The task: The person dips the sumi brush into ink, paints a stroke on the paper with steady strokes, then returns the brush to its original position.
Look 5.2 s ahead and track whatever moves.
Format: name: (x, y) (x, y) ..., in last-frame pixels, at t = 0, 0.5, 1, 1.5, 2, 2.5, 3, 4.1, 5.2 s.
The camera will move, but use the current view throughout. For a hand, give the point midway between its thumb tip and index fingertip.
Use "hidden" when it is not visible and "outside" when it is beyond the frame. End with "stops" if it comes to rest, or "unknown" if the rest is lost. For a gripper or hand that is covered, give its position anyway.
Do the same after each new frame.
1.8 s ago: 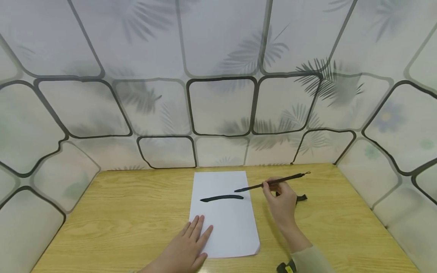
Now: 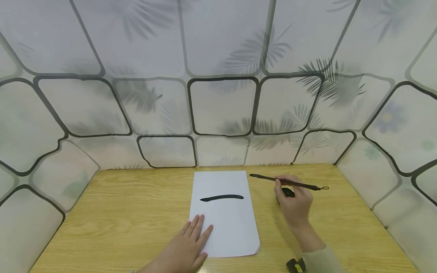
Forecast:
dark sumi brush: (285, 182) (290, 181) (292, 186) (294, 192) (299, 199) (302, 204) (309, 208) (313, 211) (309, 213)
right hand: (277, 179) (284, 177) (287, 181) (289, 186) (294, 194) (299, 201) (308, 203) (312, 207) (309, 215)

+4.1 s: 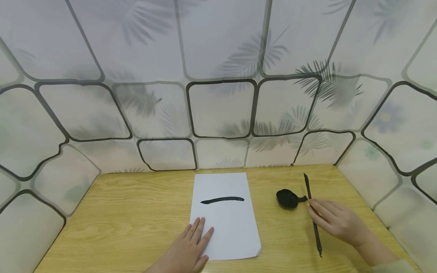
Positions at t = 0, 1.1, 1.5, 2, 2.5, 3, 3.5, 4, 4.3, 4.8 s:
right hand: (312, 208) (309, 215) (308, 219) (308, 221) (307, 221) (306, 221) (306, 223) (308, 224) stops

